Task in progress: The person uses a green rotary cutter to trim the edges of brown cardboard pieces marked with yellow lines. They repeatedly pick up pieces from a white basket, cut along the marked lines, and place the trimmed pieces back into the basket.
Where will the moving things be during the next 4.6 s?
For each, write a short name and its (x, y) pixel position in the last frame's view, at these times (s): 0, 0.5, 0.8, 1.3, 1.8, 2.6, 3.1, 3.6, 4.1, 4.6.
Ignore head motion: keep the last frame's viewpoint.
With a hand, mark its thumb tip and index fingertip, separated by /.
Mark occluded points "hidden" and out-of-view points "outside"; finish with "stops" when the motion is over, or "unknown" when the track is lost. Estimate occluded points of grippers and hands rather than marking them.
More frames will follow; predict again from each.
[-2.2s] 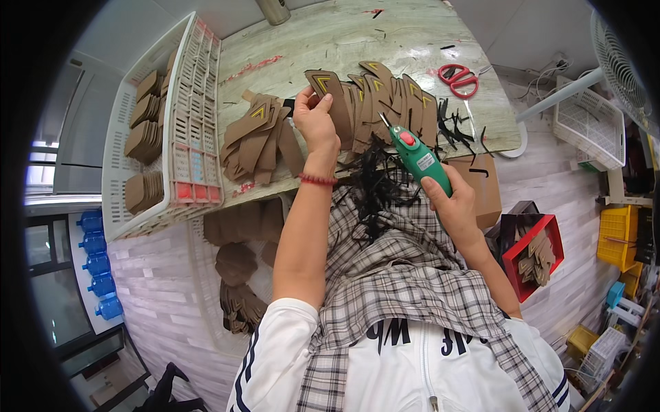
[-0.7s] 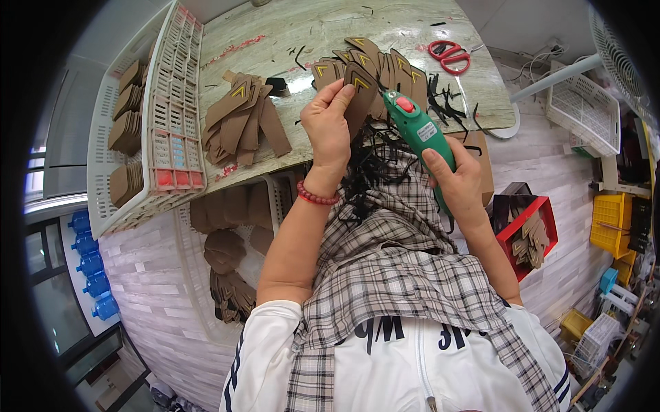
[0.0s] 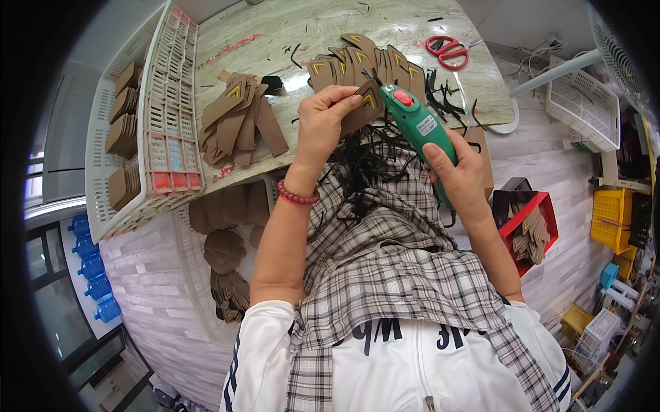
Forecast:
green electric cutter: (420, 126) (426, 133) (424, 146) (423, 146) (421, 151) (417, 151) (405, 137) (417, 138) (405, 129) (409, 131)
brown piece with yellow chevron: (360, 111) (317, 88) (326, 106) (325, 98) (320, 86) (327, 89) (325, 88) (231, 97) stops
brown piece with yellow chevron: (322, 76) (322, 76) (322, 76) (322, 76) (322, 76) hidden hidden (324, 86) (319, 86) (353, 94)
left hand: (358, 98)/(361, 92) (314, 110)/(316, 110) (346, 108)/(349, 101) (348, 104)/(349, 96) (345, 104)/(346, 100) (355, 112)/(354, 112) (352, 116)/(353, 113) (329, 76)/(308, 75) (300, 69)/(304, 64) (338, 79)/(339, 77)
right hand: (425, 147)/(425, 138) (431, 152)/(431, 144) (429, 166)/(429, 157) (427, 167)/(429, 155) (428, 175)/(432, 157) (423, 176)/(429, 158) (413, 159)/(416, 144) (423, 156)/(423, 148) (410, 149)/(413, 139) (413, 152)/(415, 142)

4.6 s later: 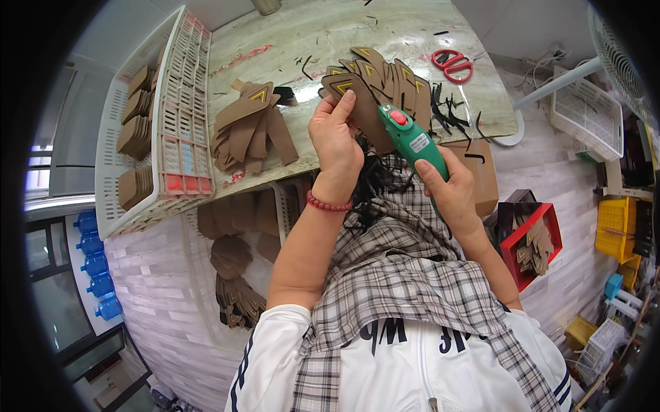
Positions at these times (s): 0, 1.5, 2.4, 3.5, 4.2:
green electric cutter: (415, 143) (421, 141) (429, 154) (422, 158) (419, 150)
brown piece with yellow chevron: (362, 107) (370, 130) (335, 107) (337, 92) (267, 85)
left hand: (347, 92)/(348, 90) (369, 117)/(373, 117) (352, 113)/(353, 110) (357, 118)/(359, 115) (285, 89)/(289, 86)
right hand: (418, 163)/(420, 154) (427, 159)/(427, 151) (434, 174)/(435, 166) (427, 180)/(432, 168) (424, 169)/(426, 159)

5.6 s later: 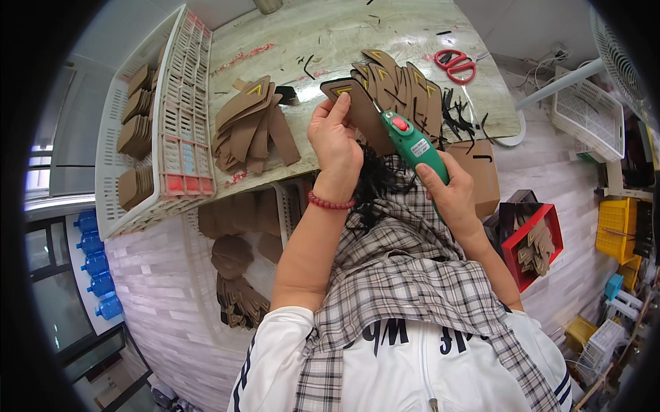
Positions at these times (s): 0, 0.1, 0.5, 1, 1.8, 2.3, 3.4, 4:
green electric cutter: (415, 147) (415, 146) (421, 143) (421, 146) (426, 141) (435, 146) (430, 156) (430, 157)
brown piece with yellow chevron: (363, 113) (368, 114) (379, 122) (366, 119) (375, 130) (356, 103) (347, 97) (352, 90)
left hand: (342, 95)/(340, 93) (348, 96)/(344, 95) (363, 104)/(361, 104) (357, 103)/(359, 98) (377, 117)/(379, 114) (349, 124)/(353, 123) (374, 113)/(368, 105) (378, 120)/(377, 114)
right hand: (419, 167)/(423, 158) (420, 168)/(424, 158) (425, 163)/(427, 158) (426, 166)/(428, 158) (432, 161)/(432, 152) (439, 165)/(438, 158) (433, 178)/(437, 166) (436, 179)/(439, 165)

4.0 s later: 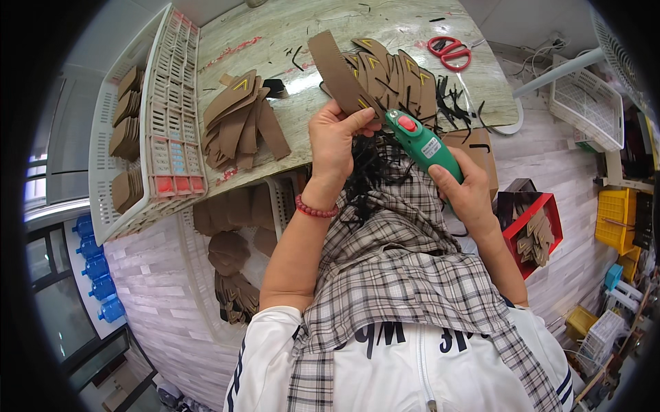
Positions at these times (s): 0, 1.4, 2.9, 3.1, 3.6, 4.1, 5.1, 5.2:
green electric cutter: (425, 147) (410, 136) (423, 134) (424, 134) (427, 133) (432, 138) (424, 146) (424, 146)
brown piece with yellow chevron: (340, 79) (239, 94) stops
brown piece with yellow chevron: hidden (327, 95) (360, 106) (361, 108) (369, 119) (360, 117) (367, 113) (367, 113)
left hand: (370, 110)/(368, 103) (316, 80)/(308, 75) (355, 89)/(357, 86) (359, 91)/(361, 89) (372, 107)/(374, 105) (362, 105)/(361, 103) (363, 99)/(365, 96) (363, 100)/(365, 97)
right hand: (431, 170)/(434, 155) (415, 155)/(418, 147) (428, 156)/(429, 145) (428, 156)/(429, 144) (433, 155)/(433, 142) (438, 160)/(439, 145) (427, 167)/(431, 155) (427, 167)/(430, 155)

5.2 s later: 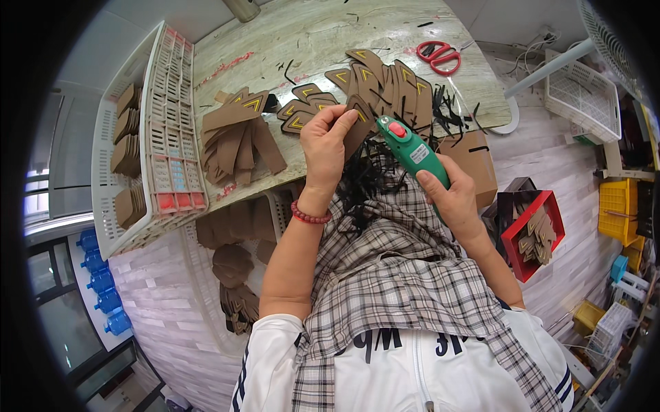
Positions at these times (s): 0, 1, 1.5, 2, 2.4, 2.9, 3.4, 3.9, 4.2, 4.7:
green electric cutter: (415, 154) (426, 144) (425, 160) (411, 169) (411, 165) (409, 158) (411, 159) (403, 151) stops
brown piece with yellow chevron: (357, 126) (324, 99) (342, 99) (331, 95) (334, 100) (252, 102) (221, 142) stops
brown piece with yellow chevron: (295, 125) (295, 125) (295, 125) (295, 125) (295, 125) (295, 125) (318, 125) (313, 113) (323, 112) (344, 116)
left hand: (352, 113)/(355, 109) (294, 90)/(293, 87) (356, 133)/(355, 124) (352, 127)/(351, 123) (358, 132)/(358, 126) (281, 111)/(277, 110) (319, 130)/(288, 117) (294, 108)/(288, 104) (307, 105)/(304, 96) (324, 99)/(324, 98)
right hand: (418, 175)/(422, 162) (430, 165)/(431, 153) (429, 182)/(432, 168) (416, 193)/(424, 174) (415, 188)/(421, 171) (413, 181)/(417, 165) (415, 179)/(418, 167) (407, 174)/(413, 159) unknown

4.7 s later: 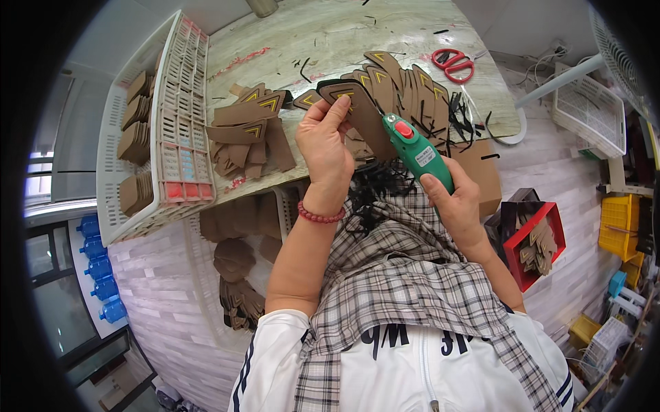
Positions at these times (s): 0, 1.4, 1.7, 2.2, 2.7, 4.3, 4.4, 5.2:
green electric cutter: (421, 156) (425, 156) (425, 160) (426, 157) (442, 154) (438, 163) stops
brown piece with yellow chevron: (363, 115) (363, 129) (364, 132) (369, 150) (349, 106) (347, 97) (346, 95) (361, 95)
left hand: (343, 97)/(343, 96) (362, 109)/(365, 109) (364, 114)/(367, 114) (378, 134)/(380, 134) (317, 97)/(316, 92) (379, 115)/(374, 110) (378, 116)/(373, 110) (385, 131)/(386, 125)
right hand: (424, 178)/(427, 163) (429, 178)/(432, 164) (430, 182)/(432, 166) (432, 180)/(433, 167) (447, 173)/(446, 161) (441, 185)/(446, 170) stops

